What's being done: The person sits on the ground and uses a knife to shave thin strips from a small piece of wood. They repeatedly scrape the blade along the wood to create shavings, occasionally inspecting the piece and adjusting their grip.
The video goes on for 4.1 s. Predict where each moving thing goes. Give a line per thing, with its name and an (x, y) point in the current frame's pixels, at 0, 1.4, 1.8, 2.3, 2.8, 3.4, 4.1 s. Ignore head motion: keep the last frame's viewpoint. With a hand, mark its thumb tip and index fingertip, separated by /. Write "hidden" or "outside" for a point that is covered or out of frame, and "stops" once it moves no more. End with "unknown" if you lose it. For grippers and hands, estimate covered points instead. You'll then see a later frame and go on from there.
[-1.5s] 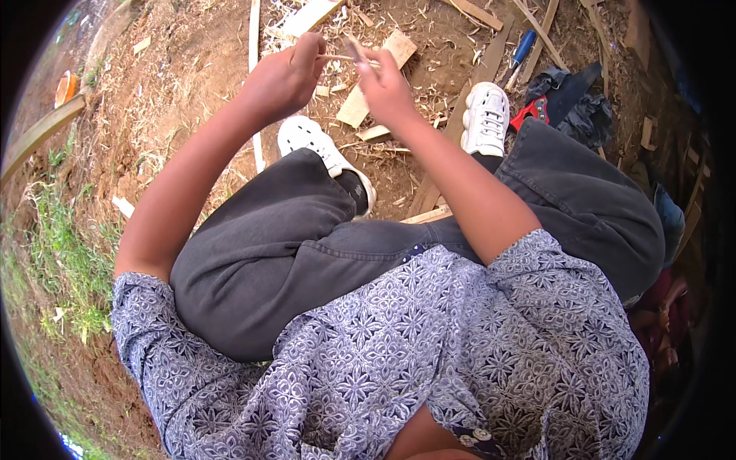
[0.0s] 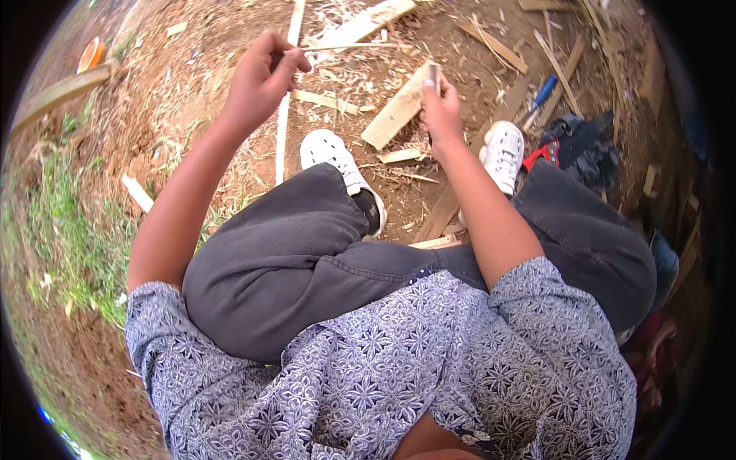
small knife: (435, 83) (343, 89) (308, 120) (327, 93) (318, 103) stops
thin wooden stick: (345, 47) (327, 74) (265, 114) (280, 85) (261, 113) (257, 126) (246, 127)
thin wooden stick: hidden (243, 236) (220, 146) (226, 114) (245, 123) (252, 129) (242, 131)
left hand: (299, 50)/(294, 58) (243, 234)/(239, 236) (208, 146)/(205, 124) (207, 108)/(205, 80) (228, 114)/(229, 77) (207, 107)/(220, 81) (194, 109)/(200, 95)
right hand: (424, 85)/(428, 89) (321, 116)/(330, 102) (295, 154)/(294, 139) (306, 141)/(307, 116) (303, 150)/(302, 130) (298, 152)/(300, 140) (302, 157)/(307, 146)

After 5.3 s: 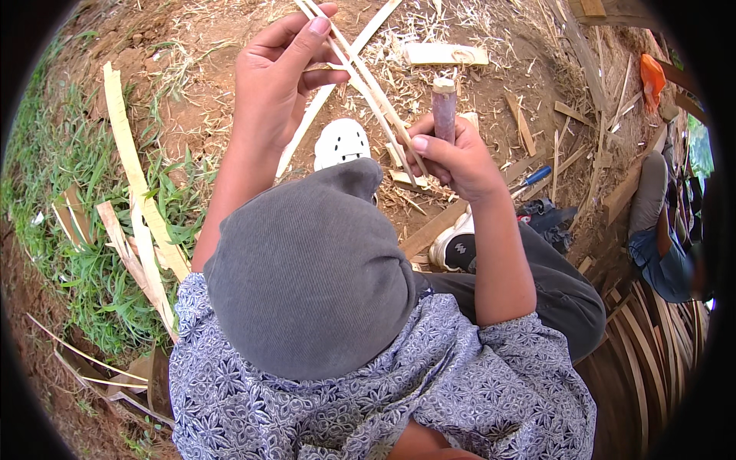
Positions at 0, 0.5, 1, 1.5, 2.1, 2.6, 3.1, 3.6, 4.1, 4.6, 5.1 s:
small knife: (444, 113) (442, 111) (444, 114) (444, 114) (459, 100) (460, 101) (451, 114) (441, 142) (438, 137) (433, 130) (447, 142)
thin wooden stick: (368, 80) (369, 77) (375, 79) (377, 77) (410, 62) (425, 58) (450, 104) (430, 130) (475, 139) (461, 128) (459, 124)
thin wooden stick: (358, 86) (361, 76) (371, 72) (367, 74) (286, 49) (198, 177) (216, 139) hidden hidden hidden hidden
left hand: (314, 26)/(325, 13) (321, 25)/(330, 20) (326, 28)/(336, 25) (327, 28)/(337, 14) (237, 23)/outside (193, 151)/(189, 144) (382, 134)/(411, 100) (428, 133)/(424, 126) (464, 121)/(460, 114) (456, 119)/(447, 106) (452, 110)/(442, 103)
right hand: (415, 142)/(406, 142) (420, 131)/(406, 137) (420, 131)/(419, 142) (418, 131)/(412, 142) (431, 112)/(420, 118) (439, 102)/(425, 106) (427, 113)/(424, 122) (441, 136)/(417, 153) (439, 145)/(436, 145) (432, 140)/(433, 135) (440, 140)/(444, 134)

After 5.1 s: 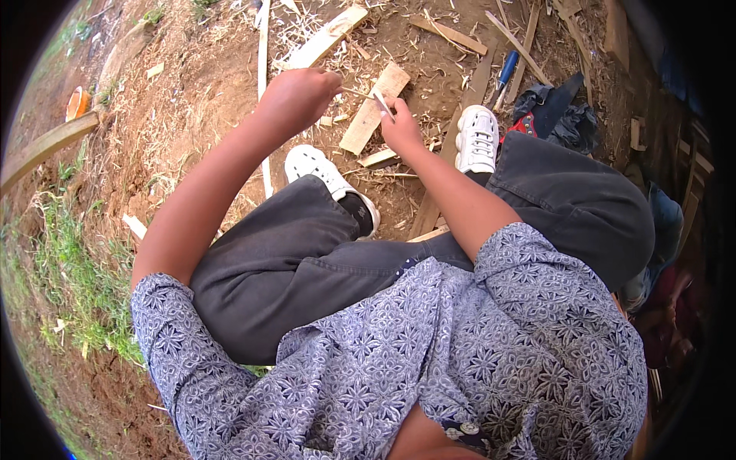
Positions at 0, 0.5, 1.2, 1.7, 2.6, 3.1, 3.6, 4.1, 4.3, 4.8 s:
small knife: (384, 105) (337, 82) (368, 94) (347, 85) (351, 89) (380, 103) (354, 92) (357, 90) (378, 104) (353, 88)
right hand: (375, 109)/(379, 100) (347, 104)/(349, 93) (366, 106)/(369, 96) (359, 105)/(359, 95) (360, 105)/(361, 95) (371, 108)/(373, 98) (363, 105)/(364, 96) (357, 101)/(358, 90) (369, 107)/(371, 97) (360, 107)/(361, 97)

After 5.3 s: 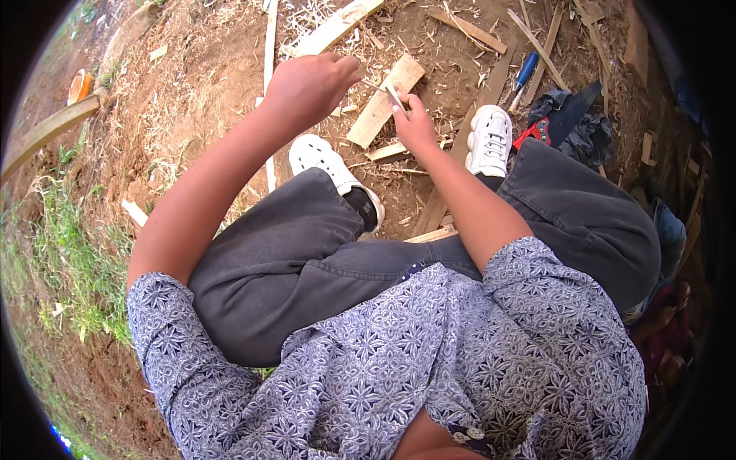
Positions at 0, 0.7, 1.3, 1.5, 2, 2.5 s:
small knife: (396, 98) (393, 91) (385, 86) (367, 78) (396, 98) (370, 79)
left hand: (358, 78)/(341, 73) (341, 73)/(344, 66) (344, 77)/(342, 71) stops
right hand: (396, 108)/(400, 99) (386, 100)/(390, 87) (386, 101)/(389, 91) (373, 94)/(375, 82) (387, 101)/(392, 88) (379, 95)/(385, 81)

